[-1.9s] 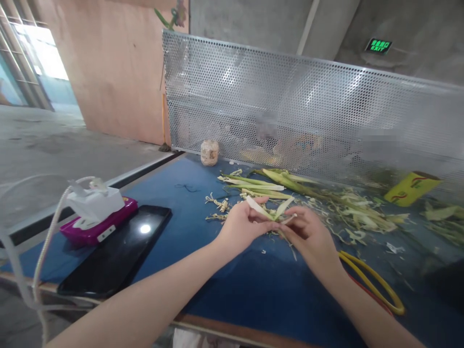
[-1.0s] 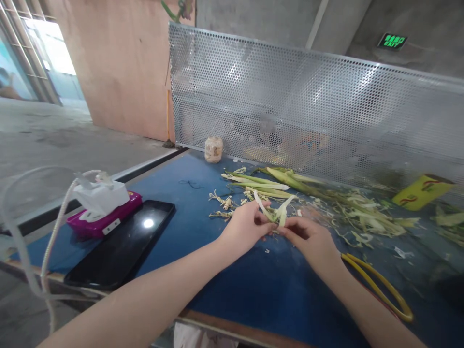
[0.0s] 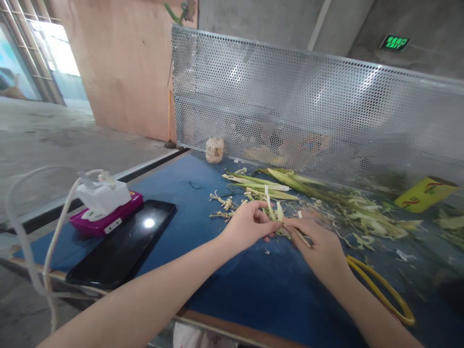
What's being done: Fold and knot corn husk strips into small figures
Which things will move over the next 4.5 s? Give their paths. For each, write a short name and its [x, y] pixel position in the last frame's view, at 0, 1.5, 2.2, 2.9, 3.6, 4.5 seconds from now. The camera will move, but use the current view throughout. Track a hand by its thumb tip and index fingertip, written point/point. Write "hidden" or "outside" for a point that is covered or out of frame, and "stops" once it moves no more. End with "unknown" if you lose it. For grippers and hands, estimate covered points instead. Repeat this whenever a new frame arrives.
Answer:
pale green knotted corn husk strip: [277, 218] [286, 223] [285, 230] [283, 230] [289, 225] [288, 229]
left hand: [283, 225]/[275, 209] [295, 233]/[281, 197] [290, 243]/[286, 207] [282, 239]/[291, 225] [287, 247]/[294, 210] [294, 244]/[296, 207]
right hand: [288, 226]/[279, 224] [286, 229]/[289, 226] [295, 233]/[282, 230] [299, 238]/[277, 229] [300, 228]/[291, 224] [295, 229]/[281, 222]

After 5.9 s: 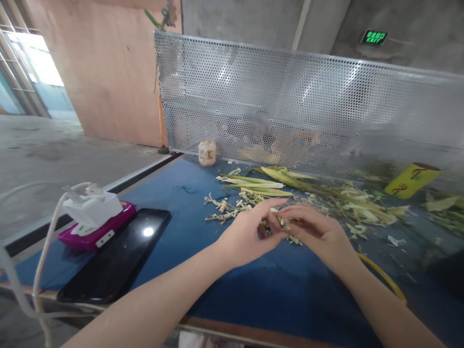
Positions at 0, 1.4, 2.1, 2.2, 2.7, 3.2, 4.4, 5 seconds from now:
left hand: [284, 235]/[287, 203] [281, 226]/[276, 196] [283, 231]/[273, 198] [285, 232]/[274, 199] [292, 244]/[280, 211] [295, 243]/[282, 211] [293, 226]/[280, 208] [290, 235]/[289, 238]
right hand: [289, 224]/[280, 219] [298, 210]/[280, 205] [291, 221]/[277, 217] [288, 222]/[280, 218] [287, 217]/[280, 214] [278, 225]/[273, 220] [288, 210]/[285, 223] [287, 215]/[287, 225]

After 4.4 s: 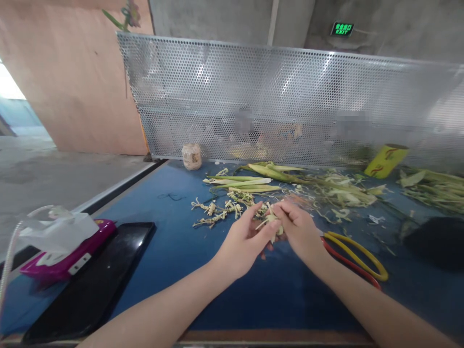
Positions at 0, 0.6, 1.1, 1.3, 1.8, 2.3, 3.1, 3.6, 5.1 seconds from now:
pale green knotted corn husk strip: [271, 221] [266, 220] [267, 224] [268, 227] [260, 219] [266, 213] [271, 211] [275, 210] [265, 226]
left hand: [277, 221]/[266, 205] [276, 231]/[276, 234] [275, 222]/[280, 226] [274, 218]/[278, 226] [268, 211]/[272, 225] [269, 222]/[272, 210] [272, 228]/[263, 208] [272, 224]/[262, 202] [274, 228]/[260, 199]
right hand: [273, 206]/[272, 219] [272, 211]/[273, 221] [272, 212]/[272, 221] [270, 215]/[269, 222] [263, 222]/[262, 216] [270, 212]/[269, 211] [265, 222]/[267, 222] [270, 217]/[271, 220] [268, 218]/[269, 220]

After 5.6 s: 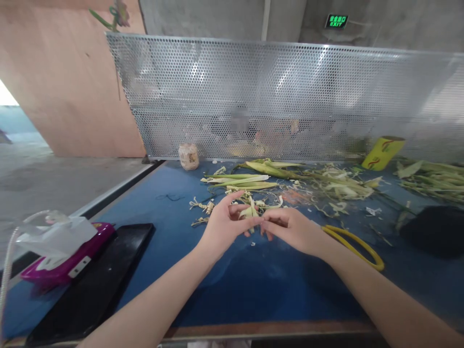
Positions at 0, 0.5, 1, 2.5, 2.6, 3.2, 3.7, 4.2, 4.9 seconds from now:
pale green knotted corn husk strip: [252, 211] [251, 208] [261, 218] [259, 218] [262, 218] [250, 208] [250, 210] [253, 211] [258, 213]
left hand: [266, 216]/[246, 192] [262, 213]/[245, 190] [268, 229]/[255, 192] [266, 228]/[248, 186] [264, 226]/[250, 187] [256, 212]/[238, 182] [258, 214]/[240, 186] [254, 211]/[240, 186] [263, 215]/[250, 193]
right hand: [260, 224]/[265, 237] [269, 218]/[276, 233] [259, 226]/[260, 232] [260, 215]/[258, 224] [262, 210]/[262, 221] unknown

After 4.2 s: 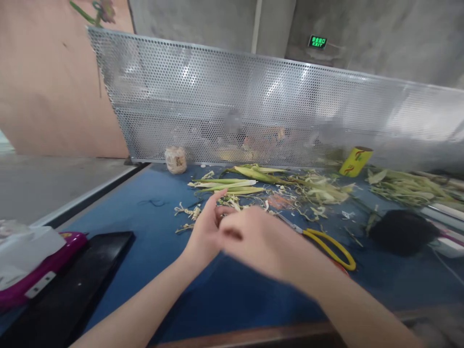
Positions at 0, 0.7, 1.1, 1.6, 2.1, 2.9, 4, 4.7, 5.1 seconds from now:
pale green knotted corn husk strip: [239, 218] [243, 219] [246, 222] [240, 212] [239, 211] [244, 208] [234, 209] stops
left hand: [240, 218]/[227, 192] [248, 221]/[236, 199] [252, 227]/[244, 200] [234, 213]/[233, 188] [228, 214]/[229, 191] [242, 222]/[215, 191] [237, 210]/[218, 186] [240, 213]/[226, 183] [241, 217]/[230, 189]
right hand: [213, 236]/[235, 253] [241, 211]/[247, 215] [251, 195]/[257, 202] [238, 217]/[237, 219] [236, 218]/[241, 223] [237, 219]/[236, 215] [239, 211]/[233, 199] [253, 212]/[267, 226] [239, 214]/[237, 214]

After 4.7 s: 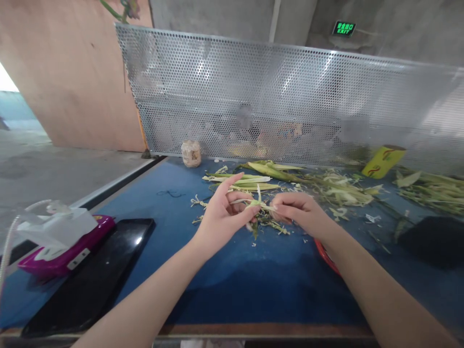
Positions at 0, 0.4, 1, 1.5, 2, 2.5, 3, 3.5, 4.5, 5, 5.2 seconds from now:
pale green knotted corn husk strip: [257, 204] [256, 205] [266, 216] [263, 208] [264, 207] [263, 206] [256, 203] [257, 205] [250, 206] stops
left hand: [261, 207]/[245, 176] [260, 211]/[248, 182] [256, 214]/[256, 182] [246, 204]/[237, 164] [263, 217]/[240, 178] [267, 232]/[247, 192] [265, 214]/[240, 178] [263, 209]/[238, 176] [259, 211]/[236, 176] [257, 206]/[222, 171] [257, 206]/[224, 173]
right hand: [273, 206]/[287, 221] [258, 207]/[255, 208] [261, 203]/[258, 220] [259, 206]/[258, 219] [258, 218]/[257, 209] [262, 209]/[259, 208] [262, 206]/[253, 201] [263, 204]/[259, 203] [255, 213]/[256, 210] [259, 218]/[267, 224] [259, 217]/[267, 224]

